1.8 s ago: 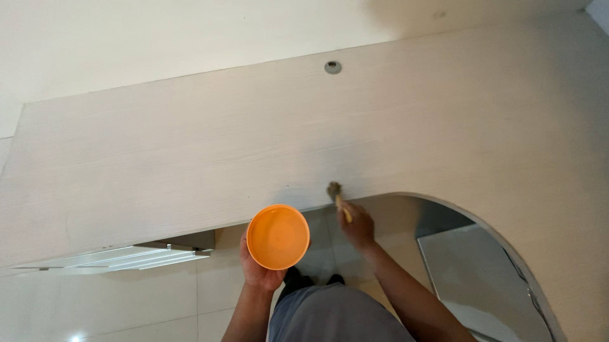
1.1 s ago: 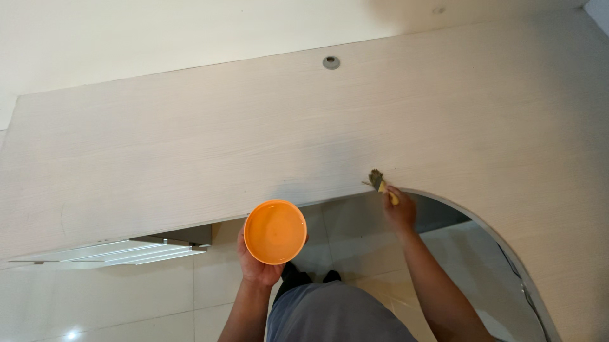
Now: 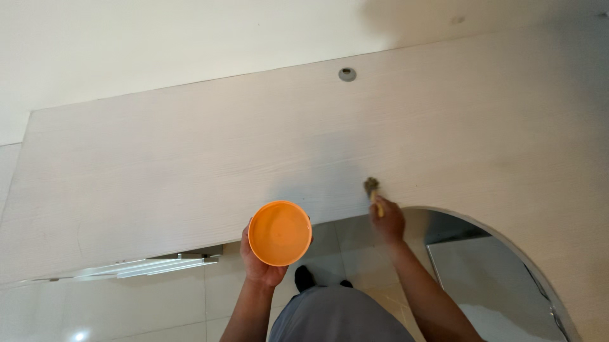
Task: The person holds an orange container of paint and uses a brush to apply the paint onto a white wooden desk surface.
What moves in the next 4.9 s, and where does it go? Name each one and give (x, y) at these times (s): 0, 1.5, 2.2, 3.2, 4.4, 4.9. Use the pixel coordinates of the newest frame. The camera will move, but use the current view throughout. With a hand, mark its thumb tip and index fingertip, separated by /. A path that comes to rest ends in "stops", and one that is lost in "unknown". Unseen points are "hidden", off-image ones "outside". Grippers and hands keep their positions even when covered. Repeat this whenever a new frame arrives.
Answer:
orange plastic container: (280, 233) (271, 227) (272, 222) (278, 214) (275, 210) (270, 212)
paintbrush with yellow handle: (375, 196) (345, 185) (344, 179) (329, 178) (319, 174) (371, 161)
left hand: (250, 222)/(273, 212) (243, 216)/(268, 204) (244, 208)/(268, 198) (248, 204)/(274, 192) (243, 199)/(266, 187) (239, 202)/(262, 190)
right hand: (373, 204)/(378, 197) (349, 190)/(349, 186) (345, 186)/(349, 179) (331, 186)/(332, 179) (324, 180)/(325, 173) (369, 167)/(373, 162)

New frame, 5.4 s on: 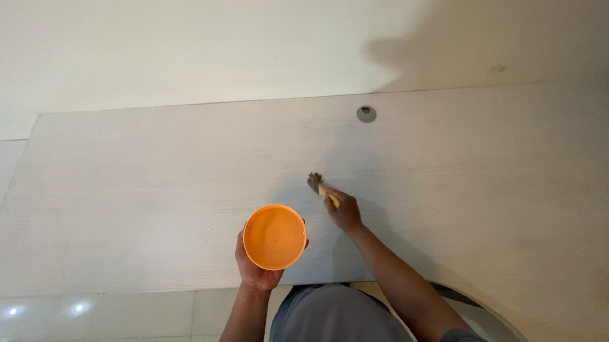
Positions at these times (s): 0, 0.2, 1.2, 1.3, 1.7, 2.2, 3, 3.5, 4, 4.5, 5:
orange plastic container: (275, 237) (272, 234) (268, 235) (267, 237) (267, 237) (266, 237) stops
paintbrush with yellow handle: (323, 190) (350, 187) (331, 183) (354, 181) (377, 176) (342, 175) (330, 160) (366, 154) (342, 152) (336, 150) (365, 141)
left hand: (245, 226)/(270, 216) (241, 224)/(266, 213) (236, 225)/(261, 212) (237, 225)/(264, 212) (236, 226)/(264, 212) (235, 225)/(264, 212) (233, 224)/(260, 211) stops
right hand: (327, 196)/(328, 190) (354, 194)/(355, 188) (337, 192)/(338, 185) (358, 188)/(359, 181) (374, 184)/(379, 178) (347, 179)/(348, 174) (334, 166)/(335, 160) (364, 161)/(367, 154) (348, 158)/(347, 155) (335, 155)/(337, 148) (366, 145)/(369, 140)

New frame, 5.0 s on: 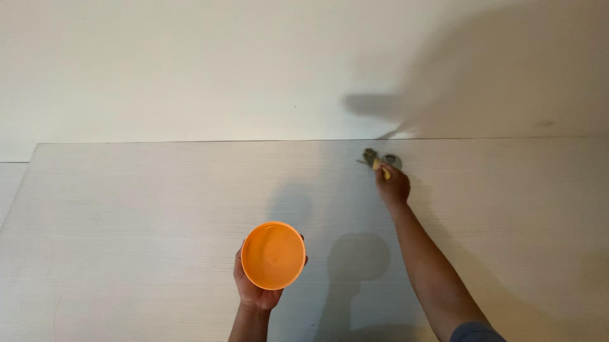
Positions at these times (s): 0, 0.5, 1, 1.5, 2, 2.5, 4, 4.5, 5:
orange plastic container: (273, 256) (270, 258) (272, 256) (269, 256) (271, 256) (269, 258) (273, 264) stops
paintbrush with yellow handle: (377, 163) (329, 161) (404, 150) (328, 160) (378, 161) (347, 168) (345, 172) (378, 170) (334, 177)
left hand: (243, 243)/(270, 232) (241, 245)/(270, 232) (241, 243)/(271, 231) (239, 245)/(267, 231) (240, 245)/(270, 232) (240, 247)/(268, 232) (243, 250)/(271, 238) (242, 252)/(272, 239) (245, 256)/(272, 243)
right hand: (378, 167)/(380, 163) (333, 167)/(332, 161) (404, 154)/(406, 152) (332, 167)/(331, 160) (374, 167)/(378, 160) (350, 171)/(351, 166) (346, 179)/(349, 171) (381, 175)/(383, 172) (337, 183)/(338, 177)

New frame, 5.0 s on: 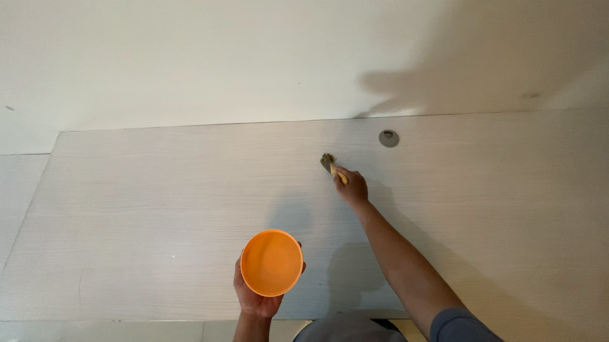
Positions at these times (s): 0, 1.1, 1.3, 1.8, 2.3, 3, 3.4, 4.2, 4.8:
paintbrush with yellow handle: (333, 168) (350, 172) (379, 170) (350, 173) (384, 172) (346, 179) (391, 177) (381, 182) (341, 186)
right hand: (336, 174)/(338, 168) (353, 178)/(353, 172) (381, 175)/(383, 170) (350, 179)/(352, 173) (386, 178)/(388, 173) (349, 183)/(349, 180) (391, 182)/(393, 179) (384, 186)/(386, 182) (344, 193)/(345, 188)

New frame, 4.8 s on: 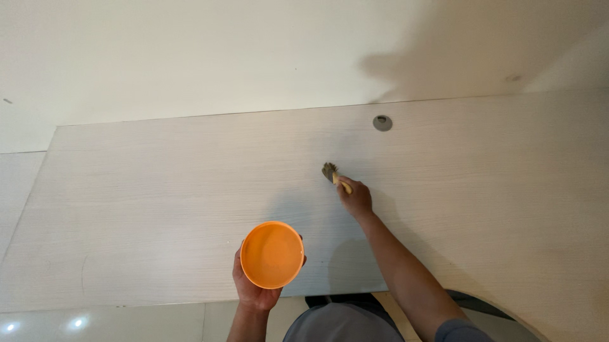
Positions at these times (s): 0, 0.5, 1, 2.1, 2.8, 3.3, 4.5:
orange plastic container: (272, 255) (274, 255) (273, 255) (276, 257) (272, 260) (273, 263) (274, 271)
paintbrush with yellow handle: (336, 178) (388, 173) (339, 180) (353, 183) (327, 184) (379, 180) (351, 190)
left hand: (242, 243)/(269, 230) (243, 245)/(271, 232) (244, 244)/(269, 232) (246, 246)/(273, 234) (243, 251)/(273, 236) (243, 254)/(269, 240) (245, 261)/(270, 247)
right hand: (338, 185)/(339, 179) (390, 178)/(393, 175) (344, 185)/(344, 180) (358, 188)/(358, 184) (332, 191)/(332, 186) (379, 186)/(381, 183) (349, 197)/(351, 190)

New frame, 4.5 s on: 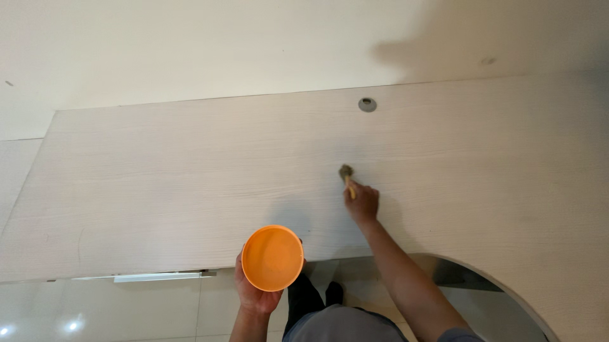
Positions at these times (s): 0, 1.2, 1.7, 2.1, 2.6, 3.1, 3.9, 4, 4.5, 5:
orange plastic container: (272, 258) (271, 261) (274, 261) (277, 266) (272, 272) (270, 275) (274, 286) (274, 290) stops
paintbrush with yellow handle: (349, 181) (326, 192) (375, 192) (331, 195) (373, 196) (334, 196) (350, 204) (335, 207) (386, 210) (329, 220)
left hand: (243, 248)/(269, 235) (242, 253)/(268, 238) (245, 252)/(268, 240) (247, 255)/(269, 243) (241, 262)/(265, 251) (238, 267)/(263, 253) (243, 277)/(267, 264) (243, 282)/(267, 268) stops
right hand: (347, 188)/(349, 181) (330, 199)/(330, 193) (374, 199)/(379, 193) (337, 200)/(336, 197) (374, 203)/(376, 197) (338, 201)/(337, 197) (349, 211)/(352, 204) (338, 215)/(340, 207) (387, 217)/(391, 211) (333, 225)/(333, 219)

